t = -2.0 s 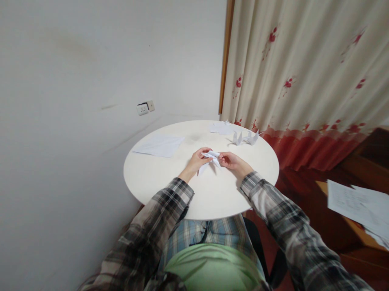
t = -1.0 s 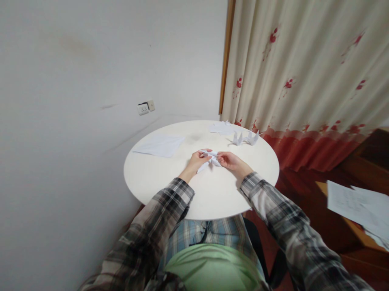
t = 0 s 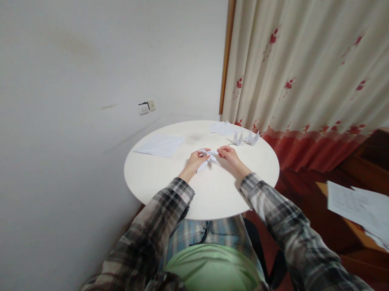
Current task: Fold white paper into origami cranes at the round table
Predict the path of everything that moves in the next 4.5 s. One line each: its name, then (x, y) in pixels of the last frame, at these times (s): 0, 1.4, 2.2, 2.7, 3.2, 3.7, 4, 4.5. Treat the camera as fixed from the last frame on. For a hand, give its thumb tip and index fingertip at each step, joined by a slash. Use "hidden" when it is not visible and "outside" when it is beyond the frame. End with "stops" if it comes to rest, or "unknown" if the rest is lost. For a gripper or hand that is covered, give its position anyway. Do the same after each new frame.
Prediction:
white paper crane: (210, 158) (199, 152) (200, 155) (200, 154) (200, 154) (208, 156) stops
left hand: (212, 157)/(210, 151) (200, 149)/(195, 145) (201, 149)/(196, 145) (199, 149)/(195, 145) (201, 149)/(198, 144) (210, 153)/(207, 146) stops
right hand: (218, 151)/(219, 152) (210, 163)/(204, 159) (208, 166)/(203, 163) (208, 166)/(204, 160) (210, 165)/(207, 161) (208, 168)/(206, 169) (207, 169)/(203, 169) (205, 167)/(203, 163)

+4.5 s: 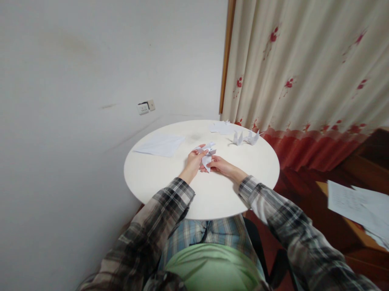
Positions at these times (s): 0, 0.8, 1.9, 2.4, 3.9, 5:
left hand: (208, 151)/(205, 146) (211, 153)/(208, 147) (212, 154)/(211, 147) (209, 151)/(205, 146) (211, 159)/(209, 148) (204, 154)/(202, 147)
right hand: (205, 167)/(203, 162) (210, 164)/(212, 162) unknown

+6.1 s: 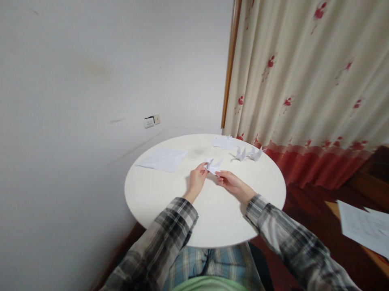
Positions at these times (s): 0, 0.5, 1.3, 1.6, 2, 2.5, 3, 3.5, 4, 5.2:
white paper crane: (213, 167) (215, 165) (215, 171) (216, 172) (216, 174) (216, 170) (217, 175) (215, 174) (214, 172) (255, 159)
left hand: (208, 171)/(209, 164) (209, 171)/(210, 164) (217, 180)/(215, 172) (216, 181)/(215, 175) (214, 182)/(216, 177) (215, 179)/(215, 171) (215, 180)/(214, 167) (213, 173)/(211, 171) (211, 171)/(209, 169) (206, 168)/(205, 166)
right hand: (216, 174)/(217, 174) (217, 171)/(216, 173) (223, 174)/(220, 177) (224, 177)/(219, 179) (225, 178)/(221, 180) (231, 170)/(225, 164) (223, 171)/(223, 173) (223, 172)/(224, 174) (225, 169)/(225, 171) (264, 160)/(262, 161)

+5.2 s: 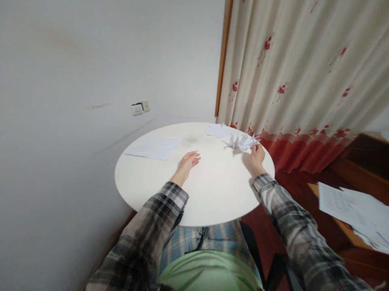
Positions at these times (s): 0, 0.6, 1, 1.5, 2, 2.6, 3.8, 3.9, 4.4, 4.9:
square white paper sheet: (153, 148) (153, 148) (153, 148) (153, 148) (153, 148) (153, 148) (163, 146) (168, 146) (179, 148) (182, 151)
left hand: (198, 154)/(197, 153) (197, 153)/(197, 153) (197, 154)/(197, 153) (196, 155)/(197, 153) (196, 155)/(196, 153) (177, 155)/(163, 147) (174, 149)/(176, 146) (177, 150)/(179, 147) (190, 158)/(192, 158) (203, 168)/(204, 165)
right hand: (255, 146)/(253, 147) (249, 150)/(249, 149) (249, 148)/(248, 149) (253, 148)/(253, 149) (251, 146)/(251, 147) (259, 144)/(258, 143) (210, 153)/(208, 150) (213, 150)/(212, 148) (212, 152)/(210, 153) (206, 159)/(206, 158)

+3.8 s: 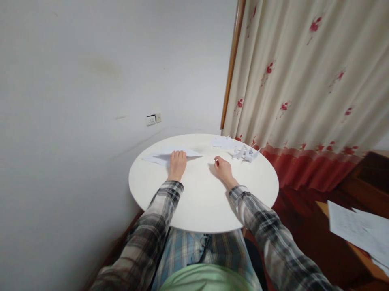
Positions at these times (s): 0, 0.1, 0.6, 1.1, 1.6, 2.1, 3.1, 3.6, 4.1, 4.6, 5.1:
square white paper sheet: (176, 154) (180, 155) (190, 157) (192, 160) (197, 163) (195, 163) (199, 163) (204, 168) (206, 174) stops
left hand: (185, 158)/(186, 155) (187, 158)/(189, 156) (198, 166)/(199, 167) (209, 176)/(211, 173) (198, 168)/(198, 169) (198, 166)/(198, 168) (194, 161)/(192, 157) (194, 162)/(191, 156) (196, 167)/(193, 157) stops
right hand: (216, 163)/(214, 160) (219, 161)/(218, 159) (218, 162)/(216, 163) (212, 168)/(212, 168) (214, 170)/(214, 172) (207, 169)/(207, 170) (207, 166)/(210, 167) (212, 169)/(215, 162) (217, 167)/(220, 161) (219, 167)/(220, 164) (219, 168)/(220, 164)

